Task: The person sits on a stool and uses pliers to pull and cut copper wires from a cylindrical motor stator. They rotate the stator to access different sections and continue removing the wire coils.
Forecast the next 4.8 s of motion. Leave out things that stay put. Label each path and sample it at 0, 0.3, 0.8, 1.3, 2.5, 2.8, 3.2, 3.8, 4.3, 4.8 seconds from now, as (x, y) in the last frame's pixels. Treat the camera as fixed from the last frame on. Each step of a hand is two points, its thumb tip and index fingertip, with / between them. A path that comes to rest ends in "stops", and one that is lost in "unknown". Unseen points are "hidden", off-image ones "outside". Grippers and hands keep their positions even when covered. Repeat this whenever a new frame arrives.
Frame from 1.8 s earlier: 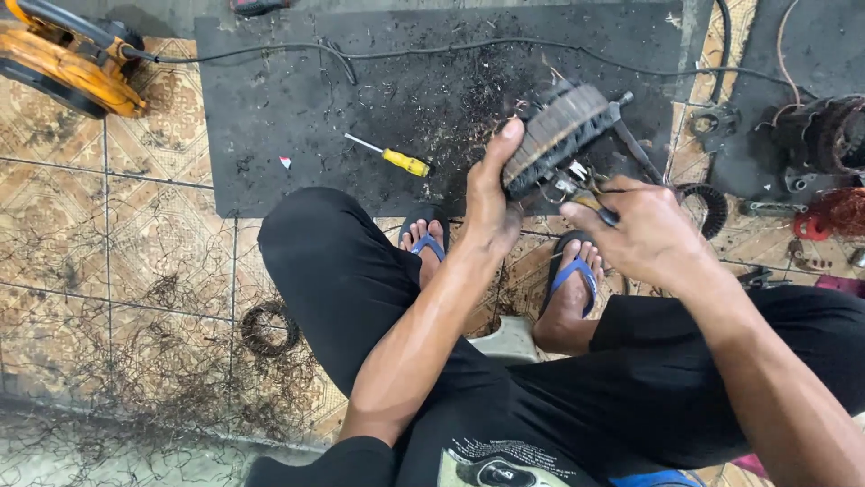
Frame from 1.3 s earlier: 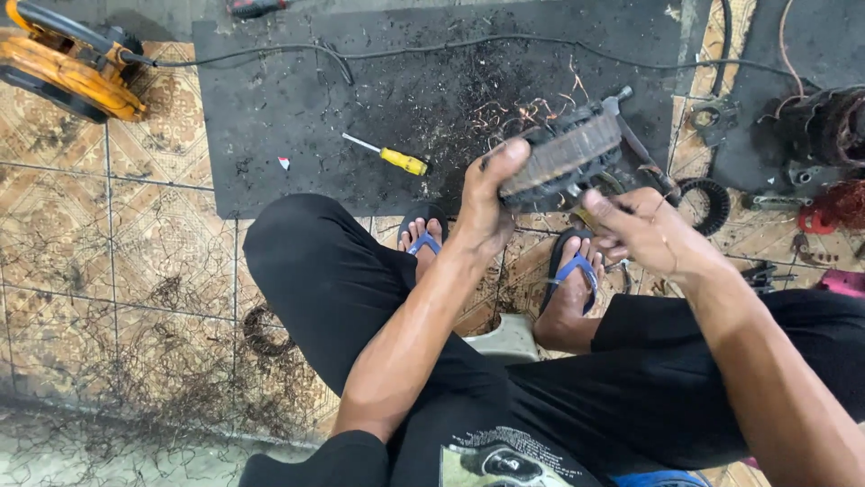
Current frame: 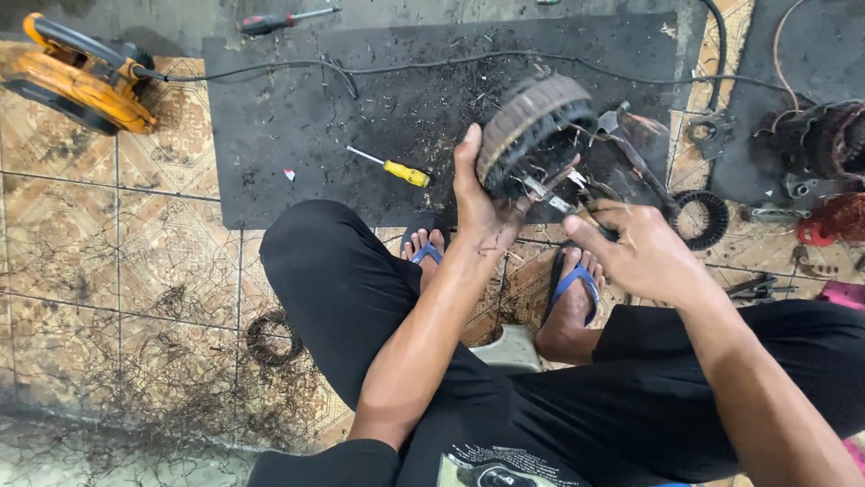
round motor stator with copper wires: (537, 137) (547, 150) (550, 163) (538, 125) (529, 154) (554, 160) (556, 152) (550, 150) (535, 150) (550, 171)
pliers with yellow and black handles: (568, 210) (575, 217) (577, 221) (592, 199) (594, 231) (595, 232) (607, 224) (584, 218) (579, 211) (579, 222)
left hand: (467, 118)/(518, 119) (472, 137)/(528, 138) (477, 149)/(524, 155) (465, 139)/(531, 121) (462, 138)/(516, 131) (515, 147)/(534, 141) (503, 140)/(539, 130) (502, 149)/(529, 138) (493, 154)/(511, 128) (517, 167)/(513, 142)
right hand: (563, 231)/(580, 244) (584, 205)/(607, 258) (585, 194)/(598, 244) (579, 220)/(591, 218) (573, 265)/(603, 261) (584, 244)/(601, 261) (595, 247)/(618, 245) (575, 251)/(602, 225) (585, 217)/(609, 200) (555, 243)/(579, 255)

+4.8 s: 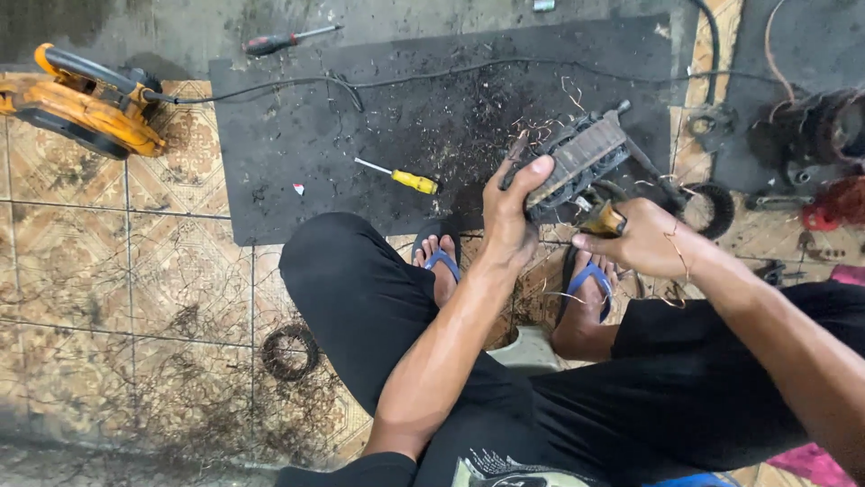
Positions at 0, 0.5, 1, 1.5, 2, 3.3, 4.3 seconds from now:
round motor stator with copper wires: (573, 168) (581, 183) (569, 160) (563, 159) (561, 160) (545, 131) (548, 139)
pliers with yellow and black handles: (600, 216) (613, 227) (586, 202) (595, 210) (578, 215) (594, 192) (746, 148)
left hand: (543, 165)/(532, 142) (547, 181)/(547, 141) (545, 146)/(544, 159) (529, 136)/(542, 150) (528, 145)/(537, 151) (483, 112)/(538, 117) (470, 147)/(564, 103)
right hand: (577, 239)/(602, 249) (587, 247)/(605, 252) (588, 216)/(597, 189) (578, 228)/(602, 218) (568, 235)/(591, 220) (584, 220)/(599, 237) (691, 188)/(692, 185)

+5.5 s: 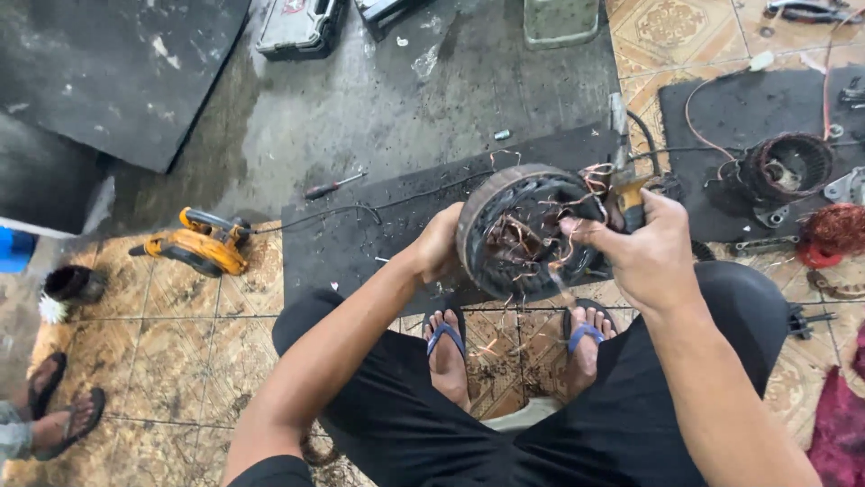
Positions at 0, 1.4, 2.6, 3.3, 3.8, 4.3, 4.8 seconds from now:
round motor stator with copper wires: (530, 233) (517, 182) (508, 198) (520, 199) (494, 228) (451, 193) (462, 193)
pliers with yellow and black handles: (624, 179) (596, 178) (577, 181) (583, 177) (555, 190) (546, 206) (515, 233)
left hand: (488, 208)/(506, 223) (469, 205)/(459, 209) (480, 223)/(482, 216) (488, 243)/(484, 159) (435, 195)/(494, 222) (418, 201)/(430, 177) (436, 199)/(431, 181)
right hand: (563, 223)/(599, 225) (545, 211)/(569, 213) (536, 220)/(563, 218) (539, 213)/(559, 208) (518, 227)/(551, 221) (550, 208)/(554, 234) (503, 250)/(535, 254)

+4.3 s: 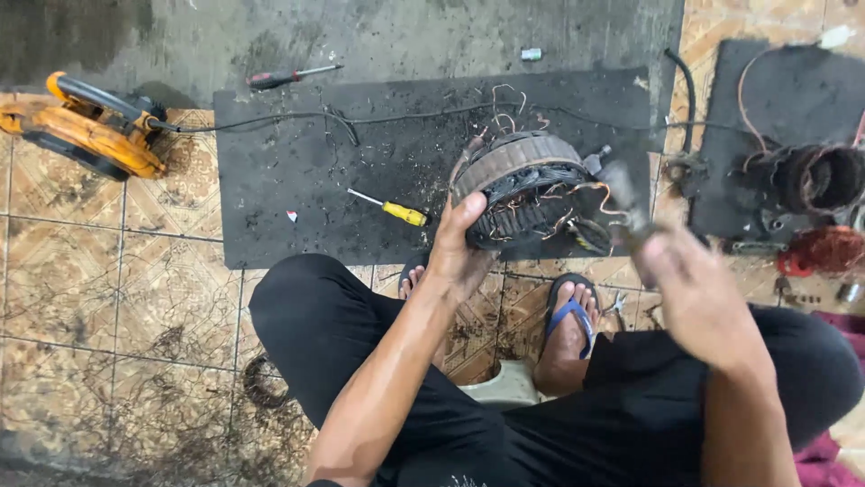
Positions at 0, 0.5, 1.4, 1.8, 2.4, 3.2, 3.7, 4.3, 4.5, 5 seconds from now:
round motor stator with copper wires: (520, 187) (531, 185) (538, 182) (536, 190) (540, 187) (544, 190) (550, 193) (529, 195) (522, 186) (524, 189)
pliers with yellow and black handles: (637, 227) (581, 247) (568, 250) (559, 251) (567, 257) (565, 248) (553, 256) (543, 249) (545, 237) (539, 235)
left hand: (481, 199)/(483, 143) (506, 199)/(475, 144) (526, 189)/(474, 137) (519, 202)/(491, 136) (502, 190)/(515, 168) (531, 196)/(492, 156) (547, 205)/(487, 154) (498, 191)/(513, 182) (503, 185)/(509, 178) (506, 183)/(507, 180)
right hand: (651, 239)/(631, 261) (568, 273)/(593, 272) (547, 264)/(577, 265) (559, 260)/(567, 284) (585, 228)/(583, 273) (558, 275)/(576, 273) (546, 271)/(559, 273) (531, 268)/(559, 246) (536, 252)/(562, 220) (537, 254)/(555, 222)

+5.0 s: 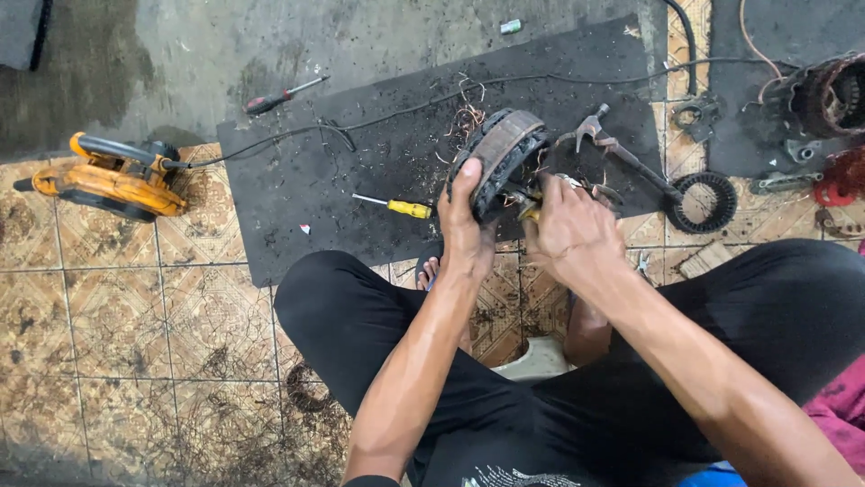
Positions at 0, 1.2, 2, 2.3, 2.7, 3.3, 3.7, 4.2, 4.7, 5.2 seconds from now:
round motor stator with copper wires: (499, 164) (531, 176) (454, 151) (467, 156) (486, 180) (582, 201) (620, 218) (568, 230) (581, 244) (578, 245)
pliers with yellow and black handles: (530, 207) (545, 216) (632, 163) (678, 175) (707, 217) (729, 223) (787, 232) (729, 235) (720, 215) (716, 219)
left hand: (477, 161)/(483, 158) (491, 173)/(498, 146) (395, 164)/(436, 130) (402, 183)/(449, 141) (522, 242)/(406, 144) (606, 324)/(470, 202) (479, 193)/(560, 232) (556, 281)/(524, 167) (605, 321)/(529, 197) (601, 316)/(526, 248)
right hand: (530, 227)/(545, 191) (508, 227)/(533, 236) (607, 180)/(612, 207) (636, 179)/(629, 181) (651, 217)/(655, 188) (627, 233)/(683, 188) (669, 259)/(696, 252) (659, 240)/(680, 233) (639, 251)/(652, 214) (629, 255)/(649, 222)

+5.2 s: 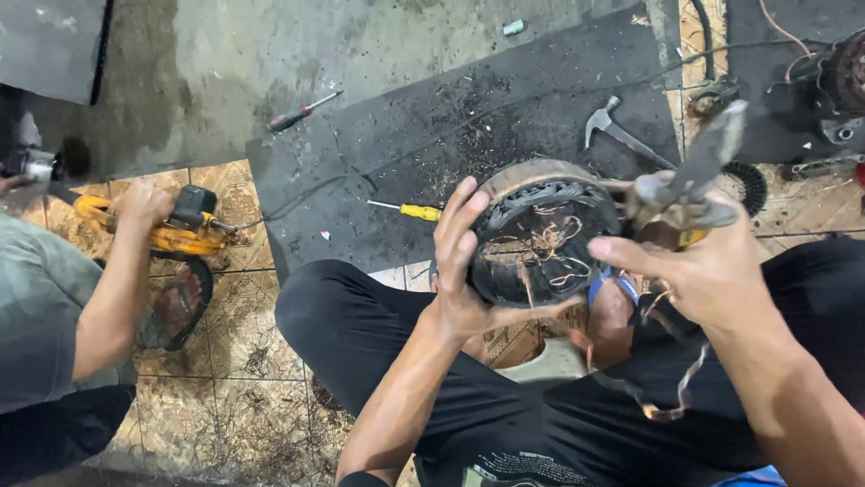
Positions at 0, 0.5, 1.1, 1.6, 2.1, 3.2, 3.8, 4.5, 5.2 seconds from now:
round motor stator with copper wires: (543, 237) (567, 241) (475, 198) (505, 197) (508, 198) (504, 203) (515, 203) (538, 205) (515, 194)
pliers with yellow and black handles: (687, 206) (700, 210) (654, 198) (557, 241) (540, 241) (537, 242) (544, 235) hidden hidden
left hand: (569, 307)/(470, 238) (483, 211)/(559, 214) (416, 221)/(472, 185) (469, 224)/(503, 202) (455, 216)/(488, 212) (462, 208)/(479, 216) (454, 195)/(492, 172) (539, 184)/(527, 168) (540, 185)/(526, 169)
right hand: (600, 245)/(623, 212) (603, 266)/(642, 231) (639, 230)/(668, 221) (546, 260)/(579, 270) (518, 263)/(548, 261) (529, 255)/(550, 256) (515, 249)/(532, 250) (535, 238)/(543, 236) (524, 238)/(528, 235)

